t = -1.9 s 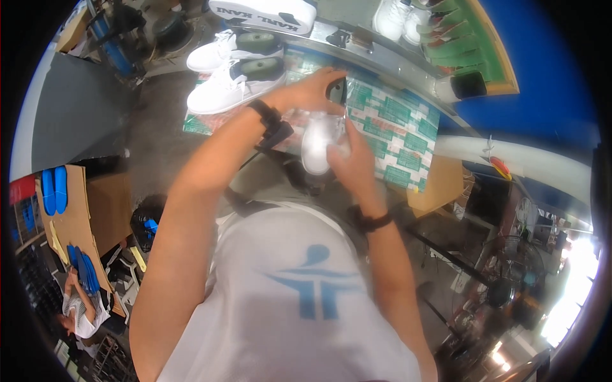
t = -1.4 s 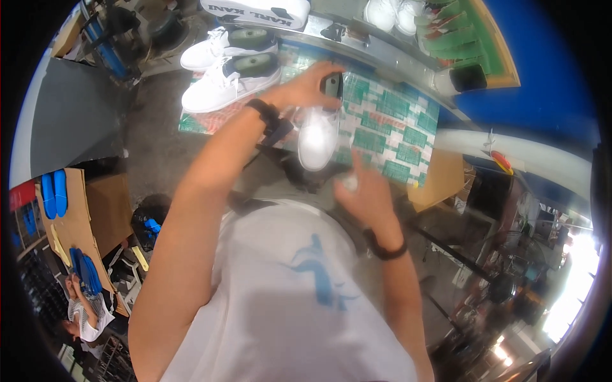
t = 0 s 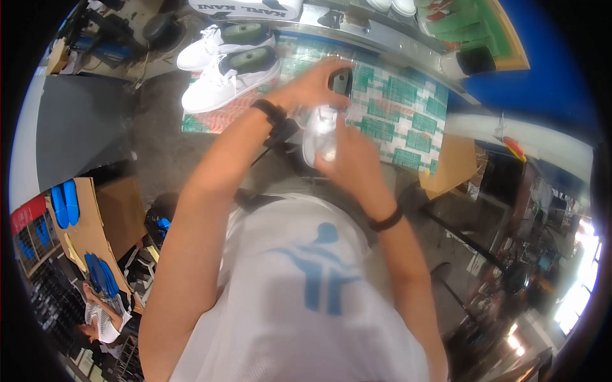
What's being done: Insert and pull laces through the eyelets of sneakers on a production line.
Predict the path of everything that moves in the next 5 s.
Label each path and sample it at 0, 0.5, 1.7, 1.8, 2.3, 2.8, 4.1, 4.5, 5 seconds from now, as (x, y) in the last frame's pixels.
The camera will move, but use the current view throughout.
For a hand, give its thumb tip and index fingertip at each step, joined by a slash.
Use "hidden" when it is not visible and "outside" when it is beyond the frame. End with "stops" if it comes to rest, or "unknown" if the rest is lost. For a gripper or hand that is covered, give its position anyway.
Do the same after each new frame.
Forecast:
white sneaker: (326, 120) (326, 123) (327, 123) (325, 123) (329, 122) (329, 120) (299, 110) outside outside
small lacing hook tool: (329, 153) (329, 156) (340, 198) (334, 190) (322, 177) (335, 179) (370, 114) (370, 120) (370, 125)
left hand: (345, 102)/(352, 67) (344, 106)/(352, 71) (344, 104)/(351, 70) (342, 104)/(349, 69) (342, 107)/(349, 72) (340, 104)/(349, 69) (294, 115)/(285, 108) (311, 11)/outside outside
right hand: (319, 156)/(341, 118) (324, 160)/(345, 122) (329, 193)/(348, 154) (324, 190)/(343, 149) (305, 178)/(327, 139) (321, 182)/(345, 144) (365, 113)/(377, 102) (366, 118)/(378, 108) (367, 123)/(378, 114)

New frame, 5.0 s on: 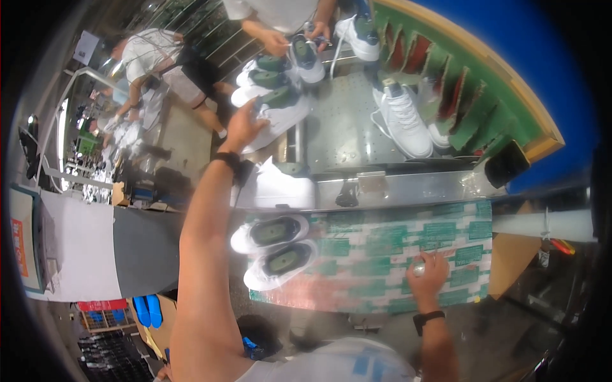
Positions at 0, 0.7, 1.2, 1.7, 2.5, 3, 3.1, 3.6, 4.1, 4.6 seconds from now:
white sneaker: (277, 115) (267, 127) stops
white sneaker: (404, 119) (404, 119) (404, 119) (364, 118) (361, 296) (319, 354) (319, 354) (319, 339) (317, 328) (325, 332)
small lacing hook tool: (418, 268) (429, 264) (417, 264) (403, 263) (422, 258) (400, 285) (395, 291) (355, 315) (363, 313) (371, 311)
left hand: (270, 123)/(258, 101) (278, 202)/(257, 173) (288, 180)/(288, 142) (366, 109)/(355, 109) (367, 280)/(339, 256) (323, 266)/(321, 246) (283, 239)/(278, 230) (366, 264)/(365, 225) (367, 260)/(365, 223) (379, 272)/(365, 224)
right hand: (415, 267)/(424, 256) (424, 258)/(433, 248) (414, 261)/(423, 252) (398, 262)/(408, 255) (419, 255)/(426, 250) (419, 293)/(437, 272) (382, 307)/(398, 278) (348, 315)/(354, 286) (318, 324)/(323, 314) (358, 314)/(375, 282)

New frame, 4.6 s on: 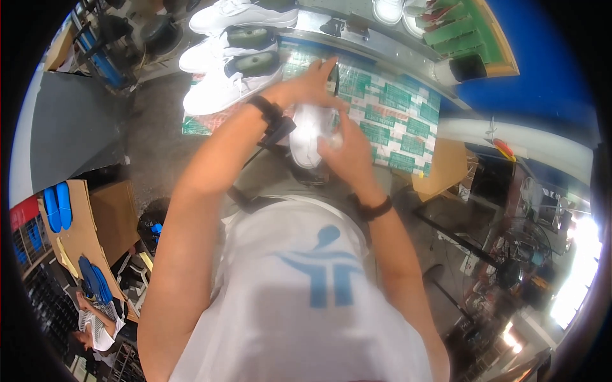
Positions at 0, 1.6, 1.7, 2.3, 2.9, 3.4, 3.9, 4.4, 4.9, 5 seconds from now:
white sneaker: (316, 119) (327, 113) (327, 115) (327, 114) (321, 115) (310, 115) stops
small lacing hook tool: (335, 140) (366, 187) (359, 179) (325, 152) (336, 193) (346, 160) (330, 156) (332, 174) (306, 156) (309, 167)
left hand: (344, 104)/(332, 62) (318, 92)/(313, 57) (319, 92)/(313, 57) (321, 93)/(314, 58) (328, 96)/(319, 60) (324, 95)/(319, 59) (331, 97)/(321, 61) stops
right hand: (319, 142)/(342, 108) (354, 195)/(365, 160) (347, 186)/(359, 150) (313, 153)/(328, 122) (323, 196)/(339, 156) (337, 165)/(346, 128) (318, 159)/(331, 119) (316, 177)/(326, 139) (294, 160)/(309, 122) (297, 172)/(311, 133)

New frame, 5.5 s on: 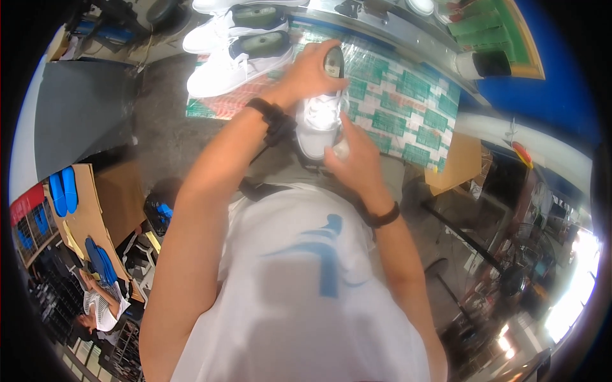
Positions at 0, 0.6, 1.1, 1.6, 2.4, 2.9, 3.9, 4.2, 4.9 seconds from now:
white sneaker: (322, 105) (322, 105) (321, 103) (319, 89) outside outside outside hidden hidden
white sneaker: hidden hidden outside outside outside outside (340, 85) (327, 95) (337, 104)
small lacing hook tool: (340, 150) (328, 154) (323, 189) (323, 145) (385, 112) (382, 115) (389, 110) (382, 118) (351, 144)
left hand: (346, 82)/(337, 43) (345, 83)/(335, 46) (330, 85)/(325, 46) (334, 105)/(310, 75) outside outside (351, 88)/(313, 54) (284, 80)/(289, 76) (333, 87)/(330, 78)
right hand: (327, 152)/(345, 115) (319, 158)/(336, 117) (313, 192)/(319, 150) (315, 142)/(328, 121) (379, 110)/(405, 90) (375, 112)/(402, 92) (381, 105)/(405, 87) (366, 128)/(388, 107) (336, 144)/(355, 109)

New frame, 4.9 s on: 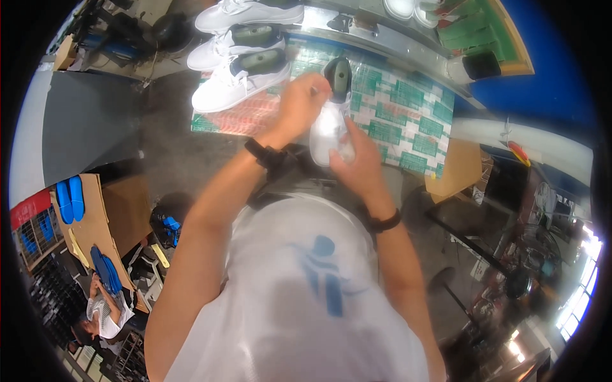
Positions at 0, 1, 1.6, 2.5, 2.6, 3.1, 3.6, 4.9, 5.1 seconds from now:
white sneaker: (331, 115) (332, 86) (332, 109) stops
small lacing hook tool: (346, 152) hidden (337, 158) (338, 164) (348, 148) (347, 150) (340, 158) (334, 165) (319, 160)
left hand: (327, 99)/(324, 90) (377, 108)/(377, 125) (332, 74)/(328, 55) (344, 78)/(336, 56) (352, 86)/(335, 58) (348, 84)/(335, 56) stops
right hand: (331, 152)/(349, 118) (385, 124)/(369, 111) (332, 147)/(352, 113) (319, 173)/(325, 138) (329, 152)/(344, 118) (343, 150)/(359, 115) (328, 160)/(347, 121) (324, 169)/(343, 130) (308, 158)/(327, 121)

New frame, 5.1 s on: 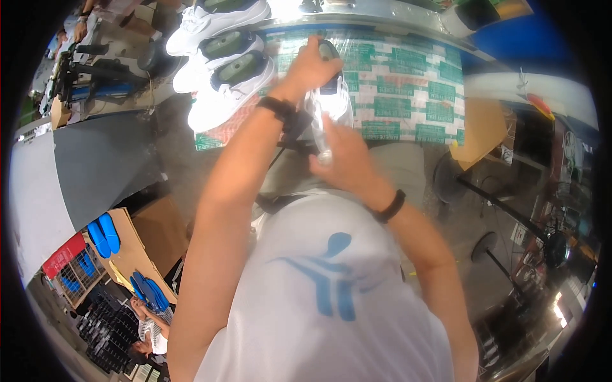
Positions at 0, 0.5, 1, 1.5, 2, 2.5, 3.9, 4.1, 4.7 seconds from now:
white sneaker: (331, 98) (329, 104) (330, 104) (315, 100) outside outside outside stops
white sneaker: hidden hidden hidden hidden hidden outside outside (317, 57) (334, 103)
small lacing hook tool: (325, 156) (350, 158) (346, 167) (371, 133) (390, 108) (374, 113) (360, 97) (366, 95) (371, 142)
left hand: (340, 63)/(318, 40) (336, 66)/(317, 42) (340, 64)/(320, 42) (313, 97)/(300, 86) (226, 8)/outside outside outside (303, 81)/(282, 48) (262, 75)/(267, 77)
right hand: (314, 156)/(323, 114) (340, 156)/(347, 117) (339, 166)/(346, 125) (337, 138)/(346, 113) (379, 104)/(390, 83) (368, 111)/(376, 97) (354, 98)/(365, 91) (359, 96)/(369, 89) (353, 143)/(369, 113)

